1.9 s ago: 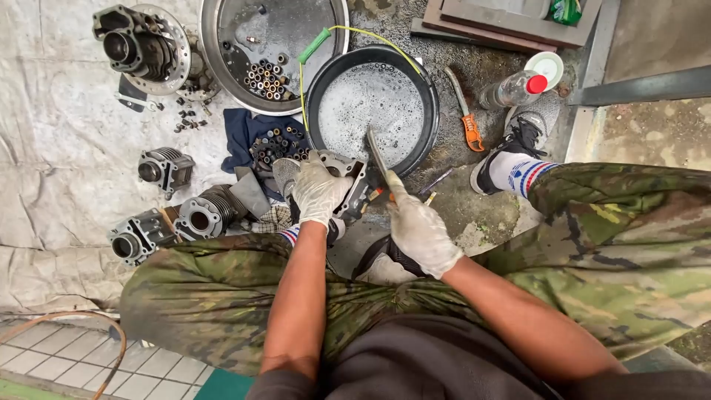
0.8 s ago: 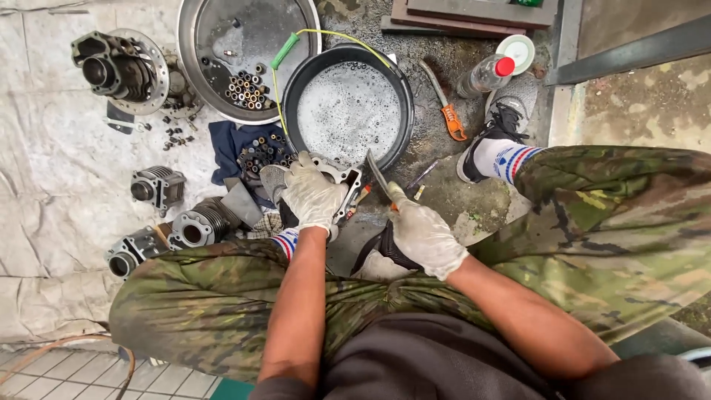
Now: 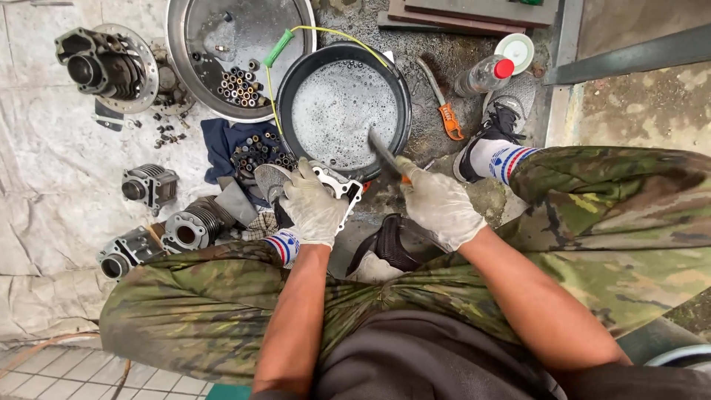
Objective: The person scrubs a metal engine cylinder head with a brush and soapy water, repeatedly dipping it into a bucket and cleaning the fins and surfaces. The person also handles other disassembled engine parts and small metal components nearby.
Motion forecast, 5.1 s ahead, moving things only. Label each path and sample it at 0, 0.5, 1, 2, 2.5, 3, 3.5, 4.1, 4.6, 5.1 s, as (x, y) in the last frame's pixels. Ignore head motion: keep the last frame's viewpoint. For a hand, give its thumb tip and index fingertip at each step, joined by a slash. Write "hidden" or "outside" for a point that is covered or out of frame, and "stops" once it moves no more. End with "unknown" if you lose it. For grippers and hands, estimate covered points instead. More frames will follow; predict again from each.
wire brush with orange handle: (392, 163) (373, 180) (381, 171) (356, 170) (348, 170) (344, 171) (331, 154) (361, 171) (361, 177) (369, 182)
left hand: (339, 199)/(300, 162) (341, 204)/(302, 165) (347, 208)/(306, 167) (312, 180)/(298, 157) (309, 175)/(297, 157) (323, 186)/(302, 155) (327, 196)/(305, 155) (333, 197)/(306, 158) (328, 192)/(303, 156) (329, 191)/(304, 155)
right hand: (403, 191)/(397, 172) (398, 210)/(385, 185) (408, 208)/(407, 183) (371, 182)/(367, 172) (363, 191)/(355, 177) (367, 195)/(360, 182) (340, 170)/(333, 156) (393, 192)/(383, 179) (396, 199)/(386, 181) (398, 206)/(397, 194)

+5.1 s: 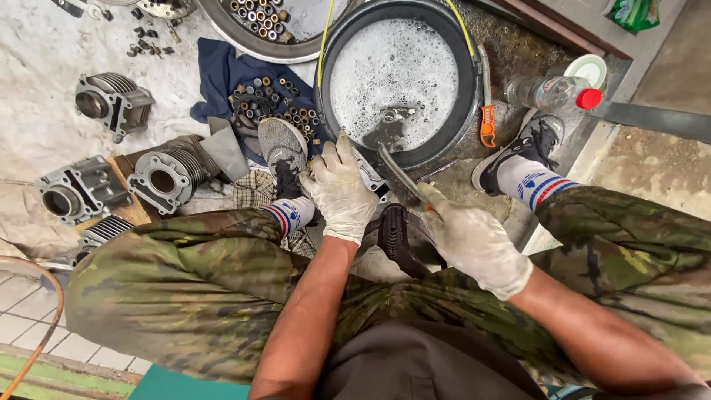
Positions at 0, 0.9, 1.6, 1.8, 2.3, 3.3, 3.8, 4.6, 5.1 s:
wire brush with orange handle: (408, 183) (391, 159) (383, 156) (380, 150) (389, 166) (405, 123) (401, 167) (391, 162) (390, 160)
left hand: (352, 176)/(341, 133) (356, 185)/(343, 131) (358, 166)/(344, 136) (355, 168)/(344, 133) (352, 164)/(345, 134) (357, 181)/(344, 132) (356, 186)/(344, 130) (354, 176)/(346, 133) (347, 143)/(349, 138)
right hand: (438, 221)/(433, 202) (405, 191)/(394, 168) (401, 193)/(396, 177) (389, 173)/(391, 163) (405, 211)/(405, 186) (406, 150)/(409, 133) (423, 203)/(418, 180) (409, 198)/(401, 169) (408, 198)/(405, 173)

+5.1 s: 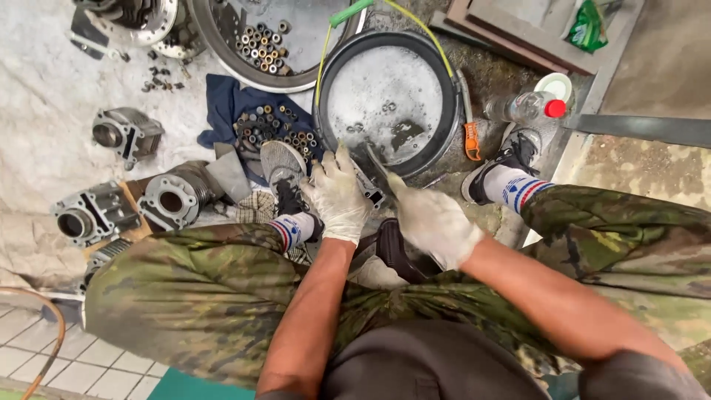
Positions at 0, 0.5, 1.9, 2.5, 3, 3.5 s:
finned metal engine cylinder: (367, 186) (368, 186) (357, 180) (369, 193) (396, 199) (388, 181)
wire brush with orange handle: (383, 171) (386, 174) (422, 148) (488, 115) (503, 122) (491, 125)
left hand: (343, 155)/(345, 150) (346, 158)/(346, 145) (355, 191)/(326, 147) (359, 185)/(372, 158) (375, 166)/(385, 138) (387, 167)/(388, 139)
right hand: (401, 204)/(398, 183) (401, 212)/(392, 185) (436, 184)/(428, 149) (510, 177)/(504, 130) (526, 188)/(524, 133) (509, 187)/(514, 134)

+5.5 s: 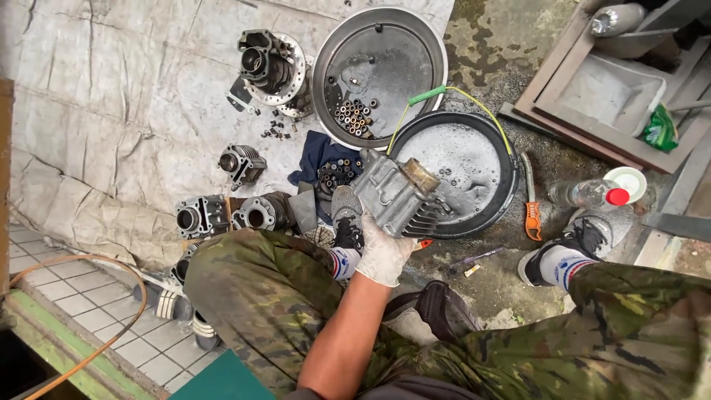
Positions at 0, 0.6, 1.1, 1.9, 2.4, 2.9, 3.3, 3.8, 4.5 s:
finned metal engine cylinder: (400, 198) (399, 196) (446, 230) (443, 202) (444, 194) (440, 184) (437, 186) (439, 212) (438, 192)
wire brush with orange handle: hidden (515, 175) (501, 150) (481, 151) (473, 152) (478, 149) (470, 175) (470, 172) (496, 200)
left hand: (384, 204)/(400, 196) (375, 187)/(415, 184) (421, 193)/(456, 209) (411, 192)/(431, 182) (429, 182)/(421, 179) (454, 173)/(407, 175) (447, 169)/(405, 179) (434, 190)/(409, 200) (457, 185)/(400, 171)

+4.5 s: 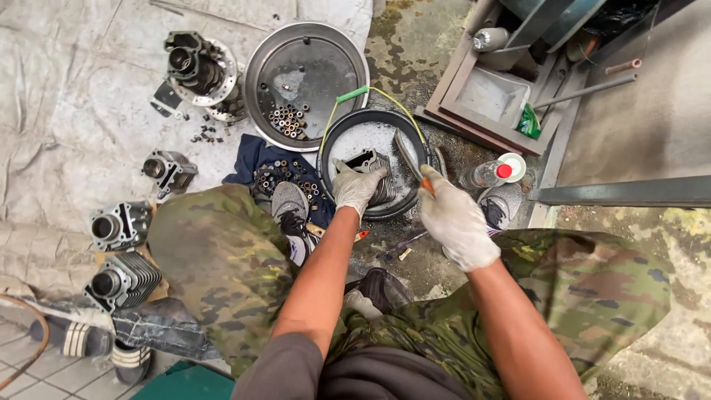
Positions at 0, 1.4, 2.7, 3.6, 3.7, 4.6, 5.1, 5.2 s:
finned metal engine cylinder: (370, 178) (375, 203) (369, 200) (369, 199) (367, 197) (370, 194) (375, 191) (377, 191)
wire brush with orange handle: (413, 164) (400, 158) (380, 162) (373, 161) (372, 160) (373, 161) (399, 178) (398, 191)
left hand: (386, 168)/(336, 162) (371, 180)/(356, 189) (389, 221)/(355, 198) (383, 225)/(361, 209) (384, 223)/(360, 210) (384, 222)/(350, 182) (390, 220)/(357, 174) (391, 219)/(358, 174)
right hand: (416, 195)/(418, 171) (392, 184)/(405, 169) (378, 194)/(387, 168) (375, 194)/(378, 167) (375, 194)/(379, 170) (378, 191)/(380, 166) (401, 210)/(406, 182) (403, 228)/(404, 198)

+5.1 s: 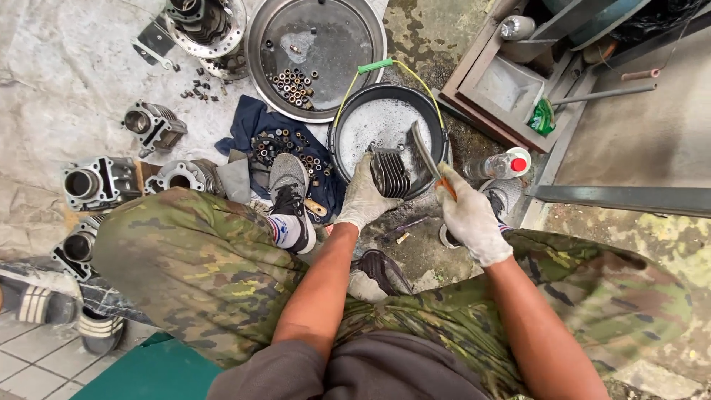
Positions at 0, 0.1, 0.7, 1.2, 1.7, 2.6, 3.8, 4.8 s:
wire brush with orange handle: (429, 162) (428, 176) (409, 166) (399, 147) (398, 160) (420, 203) (422, 175) (396, 158)
right hand: (429, 196)/(434, 168) (431, 214)/(432, 183) (410, 203)/(410, 175) (416, 215)/(413, 184) (408, 214)/(403, 181) (433, 246)/(428, 206) (434, 187)/(430, 178) (413, 209)/(405, 168)

